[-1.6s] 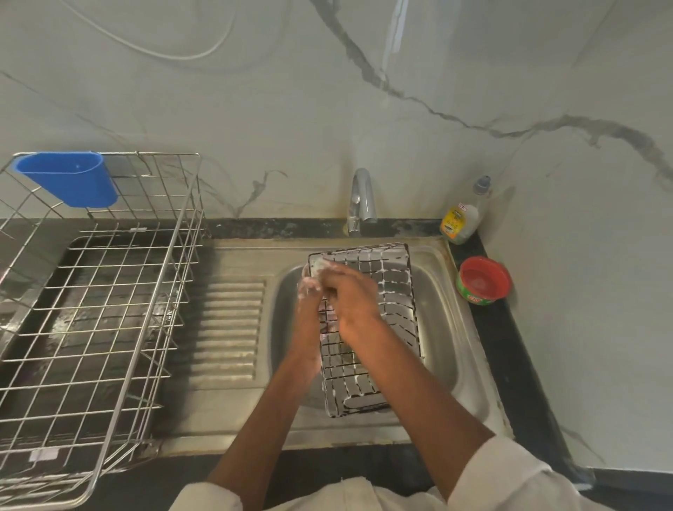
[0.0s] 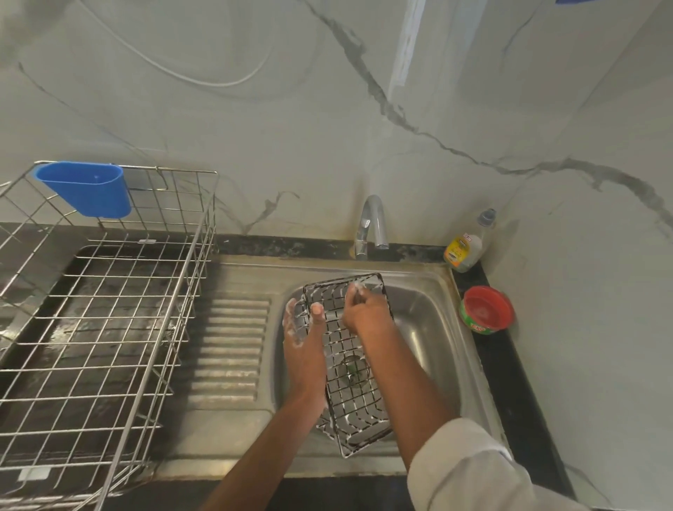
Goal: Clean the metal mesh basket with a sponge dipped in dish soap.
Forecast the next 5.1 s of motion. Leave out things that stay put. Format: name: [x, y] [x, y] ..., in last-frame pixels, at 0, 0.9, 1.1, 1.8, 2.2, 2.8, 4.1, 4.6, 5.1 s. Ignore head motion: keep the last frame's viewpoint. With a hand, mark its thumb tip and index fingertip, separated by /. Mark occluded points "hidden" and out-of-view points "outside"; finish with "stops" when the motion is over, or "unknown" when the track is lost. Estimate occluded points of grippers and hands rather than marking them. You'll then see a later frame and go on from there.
metal mesh basket: [349, 360] [364, 343] [368, 334] [384, 334] [399, 355] [401, 358] [395, 354] stops
small green sponge: [357, 291] [328, 357] [339, 388] [334, 331] [352, 319] [379, 302] [360, 294] [358, 314] [345, 343]
left hand: [320, 302]/[295, 294] [320, 299]/[319, 290] [319, 295]/[317, 284] [326, 298]/[321, 295] [365, 305]/[346, 294] [361, 304]/[341, 290] [346, 298]/[334, 292] [356, 308]/[336, 302] [351, 307]/[335, 305]
right hand: [355, 293]/[348, 281] [326, 359]/[322, 360] [347, 386]/[335, 379] [344, 326]/[337, 337] [343, 308]/[343, 306] [379, 309]/[376, 288] [367, 305]/[358, 291] [357, 312]/[355, 318] [349, 329]/[345, 336]

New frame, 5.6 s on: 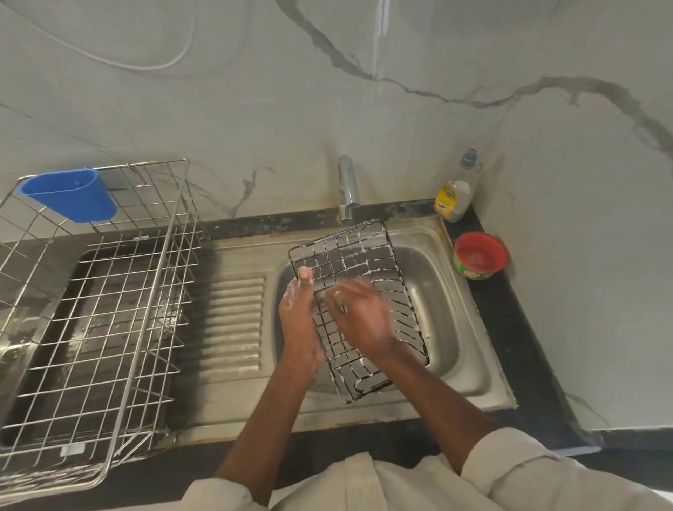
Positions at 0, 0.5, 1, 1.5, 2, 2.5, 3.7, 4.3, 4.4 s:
metal mesh basket: [360, 306] [359, 303] [353, 296] [347, 294] [339, 296] [337, 299] [336, 294] [336, 300] [341, 310]
small green sponge: [336, 300] [355, 297] [352, 303] [332, 340] [335, 347] [337, 353] [352, 366] [380, 334] [375, 286]
left hand: [304, 265]/[306, 265] [315, 270]/[315, 286] [304, 266]/[298, 274] [297, 266]/[284, 277] [288, 269]/[280, 282] [293, 275]/[274, 285] [311, 269]/[278, 267] [311, 262]/[280, 263] [318, 264]/[289, 264]
right hand: [331, 296]/[328, 301] [365, 300]/[360, 303] [361, 308]/[353, 315] [344, 336]/[332, 339] [357, 338]/[348, 343] [337, 357]/[329, 354] [380, 364]/[357, 361] [385, 331]/[379, 330] [384, 295]/[378, 293]

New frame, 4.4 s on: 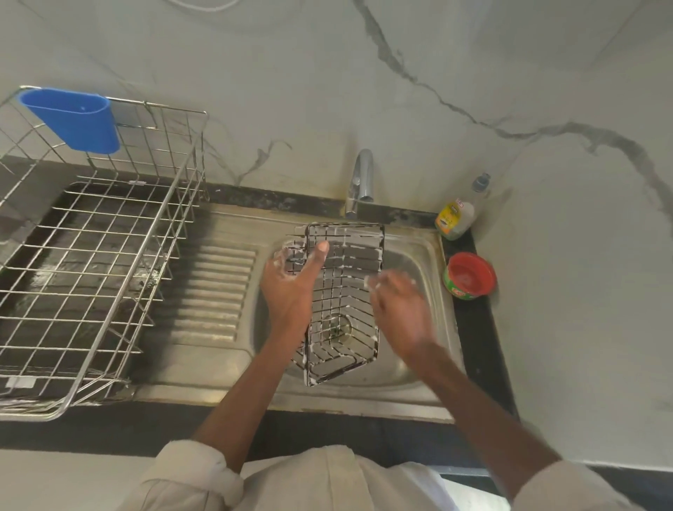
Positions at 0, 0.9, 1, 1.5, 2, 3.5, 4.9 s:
metal mesh basket: [336, 297] [340, 304] [337, 301] [341, 308] [359, 309] [341, 297] [328, 311]
small green sponge: [371, 282] [380, 263] [380, 262] [380, 261] [331, 228] [345, 320] [335, 269]
left hand: [327, 246]/[292, 242] [342, 246]/[299, 247] [337, 243]/[297, 246] [322, 243]/[286, 255] [306, 242]/[306, 251] [314, 246]/[281, 252] [319, 251]/[287, 254]
right hand: [378, 293]/[372, 289] [392, 290]/[386, 286] [383, 320]/[376, 317] [382, 266]/[381, 263] [332, 238]/[343, 230] [344, 321]/[336, 320] [340, 276]/[332, 269]

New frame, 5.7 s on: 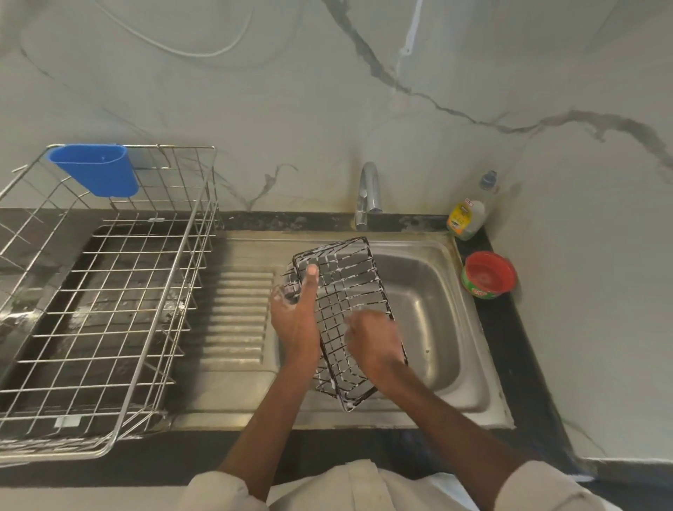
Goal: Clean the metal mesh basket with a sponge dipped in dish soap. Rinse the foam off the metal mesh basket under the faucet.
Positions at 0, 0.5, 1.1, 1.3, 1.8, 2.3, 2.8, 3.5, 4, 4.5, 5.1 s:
metal mesh basket: [342, 318] [350, 313] [341, 316] [339, 314] [350, 325] [357, 327] [356, 332] [358, 327] [359, 304] [408, 293] [403, 289]
small green sponge: [347, 287] [344, 289] [332, 345] [355, 332] [328, 288] [311, 318] [333, 276] [347, 262] [416, 269] [484, 275] [483, 274]
left hand: [315, 265]/[286, 279] [310, 269]/[285, 279] [299, 277]/[274, 287] [298, 274]/[280, 283] [310, 276]/[291, 283] [305, 273]/[303, 282] [316, 271]/[307, 275] [318, 269]/[296, 278] [329, 262]/[305, 279] [396, 264]/[362, 288] [398, 261]/[364, 267]
right hand: [359, 320]/[350, 318] [361, 295]/[349, 291] [341, 344]/[328, 341] [365, 341]/[358, 332] [329, 291]/[325, 280] [324, 318]/[314, 321] [339, 282]/[331, 287] [366, 278]/[354, 261] [364, 351]/[366, 352] [497, 276]/[493, 274] [438, 260]/[439, 240]

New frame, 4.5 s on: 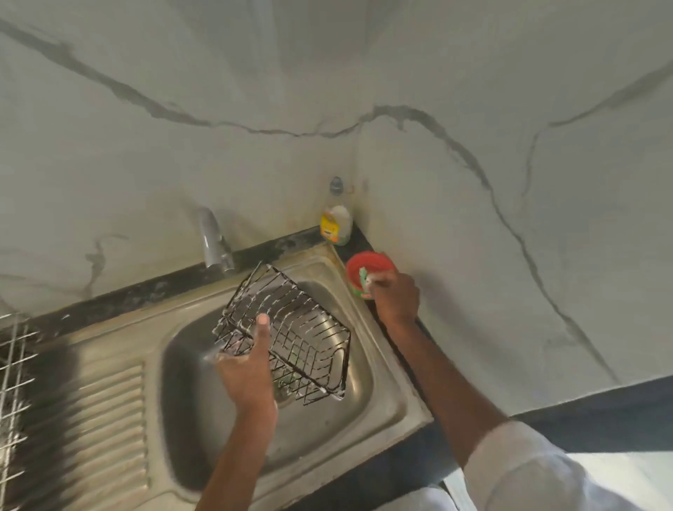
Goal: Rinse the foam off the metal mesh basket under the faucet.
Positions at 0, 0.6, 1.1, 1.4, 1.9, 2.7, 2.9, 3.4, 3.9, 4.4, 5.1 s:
metal mesh basket: [289, 335] [284, 331] [273, 323] [274, 325] [289, 336] [292, 336] [288, 338] [284, 334] [272, 331] [265, 338] [278, 334]
left hand: [259, 316]/[242, 346] [262, 309]/[240, 320] [202, 278]/[223, 286] [235, 282]/[229, 277] [231, 293]/[246, 293] [249, 287]/[251, 295] [268, 296]/[271, 300] [225, 292]/[236, 308] [263, 290]/[264, 287] [232, 280]/[262, 295] [247, 294]/[243, 301]
right hand: [371, 281]/[368, 278] [311, 285]/[308, 263] [302, 288]/[297, 274] [307, 305]/[298, 287] [325, 328]/[318, 297] [319, 328]/[309, 301] [320, 332]/[307, 302] [314, 327]/[306, 297] [301, 318]/[300, 296] [291, 319]/[288, 299] [300, 321]/[303, 299]

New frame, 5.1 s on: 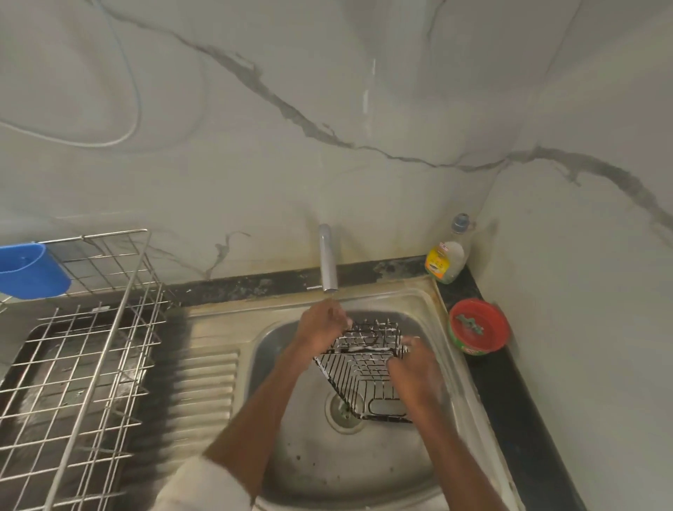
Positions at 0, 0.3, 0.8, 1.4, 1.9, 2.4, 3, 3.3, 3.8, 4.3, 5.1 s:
metal mesh basket: [366, 367] [325, 347] [304, 361] [281, 367] [299, 368] [329, 358] [346, 342] [338, 360] [346, 359] [356, 355] [362, 361]
left hand: [343, 317]/[337, 322] [305, 339]/[285, 317] [279, 381]/[261, 345] [275, 380]/[245, 355] [282, 381]/[277, 334] [293, 363]/[303, 317] [315, 330]/[315, 323] [320, 336]/[307, 347] [326, 331]/[311, 330] [317, 331]/[323, 334] [330, 320]/[319, 309]
right hand: [392, 361]/[397, 336] [354, 346]/[358, 319] [334, 330]/[321, 310] [324, 300]/[326, 293] [309, 304]/[306, 300] [331, 317]/[327, 311] [363, 324]/[363, 332] [344, 352]/[338, 351] [394, 339]/[395, 332] [355, 336]/[367, 326] [368, 339]/[377, 340]

